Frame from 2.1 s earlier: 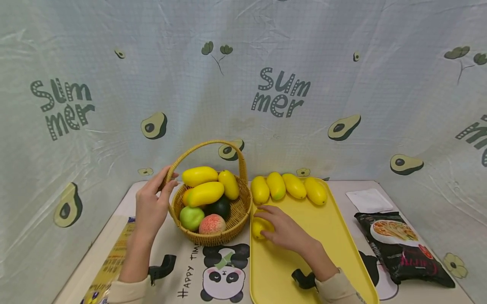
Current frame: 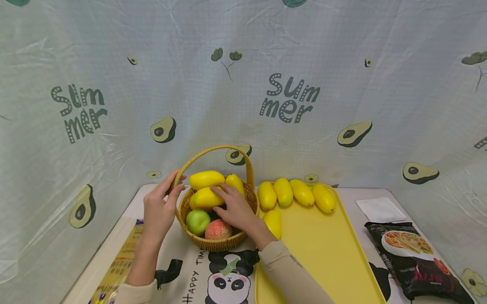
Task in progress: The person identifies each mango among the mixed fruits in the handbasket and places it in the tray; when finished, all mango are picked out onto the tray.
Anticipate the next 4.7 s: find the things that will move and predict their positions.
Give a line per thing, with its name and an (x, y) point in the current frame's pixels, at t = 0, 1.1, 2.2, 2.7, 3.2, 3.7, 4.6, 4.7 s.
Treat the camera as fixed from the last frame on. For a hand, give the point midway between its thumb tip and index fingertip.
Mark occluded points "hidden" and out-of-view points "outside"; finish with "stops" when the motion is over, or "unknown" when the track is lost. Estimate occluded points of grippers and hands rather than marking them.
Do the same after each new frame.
yellow mango: (208, 198) (215, 205) (253, 211) (272, 214) (291, 217) (293, 224) stops
right hand: (209, 197) (216, 206) (252, 213) (271, 216) (291, 218) (292, 223) stops

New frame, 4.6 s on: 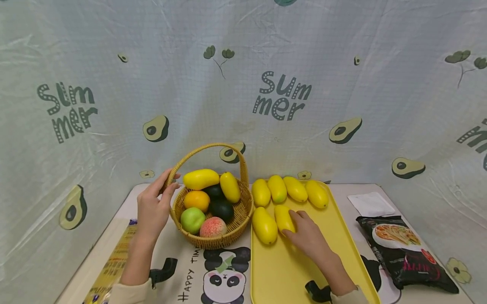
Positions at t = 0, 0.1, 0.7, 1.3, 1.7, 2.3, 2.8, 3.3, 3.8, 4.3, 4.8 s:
yellow mango: (230, 187) (230, 187) (230, 187) (230, 187) (230, 187) (228, 184) (225, 190) (227, 191) (233, 196) (242, 205) (251, 207)
right hand: (284, 221) (283, 220) (277, 216) (246, 202) (231, 188) (224, 185) (221, 188) (222, 190) (228, 196) (238, 205) (251, 210)

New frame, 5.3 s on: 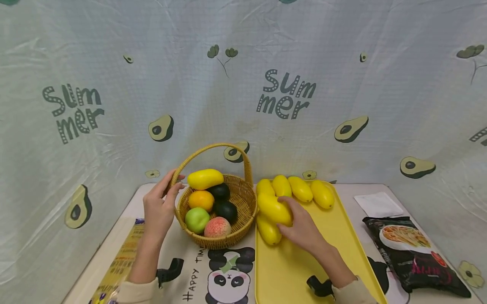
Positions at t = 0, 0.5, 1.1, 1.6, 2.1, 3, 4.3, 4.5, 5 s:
yellow mango: (274, 209) (307, 210) (316, 219) stops
right hand: (275, 212) (305, 212) (315, 220) (314, 220) (317, 215) (264, 207) (210, 177) (206, 177) (202, 179)

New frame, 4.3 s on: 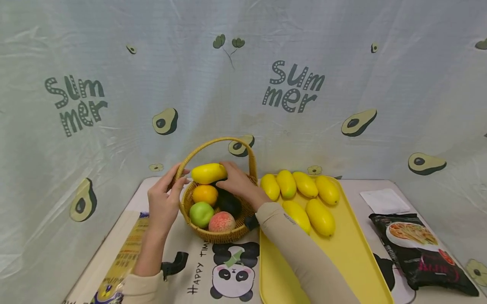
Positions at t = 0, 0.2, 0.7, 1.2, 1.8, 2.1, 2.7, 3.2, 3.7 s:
yellow mango: (209, 173) (207, 173) (208, 174) (211, 178) (222, 192) (227, 192) (256, 189) (287, 195) hidden
right hand: (214, 172) (210, 172) (207, 174) (209, 177) (215, 188) (223, 190) (254, 189) (286, 197) unknown

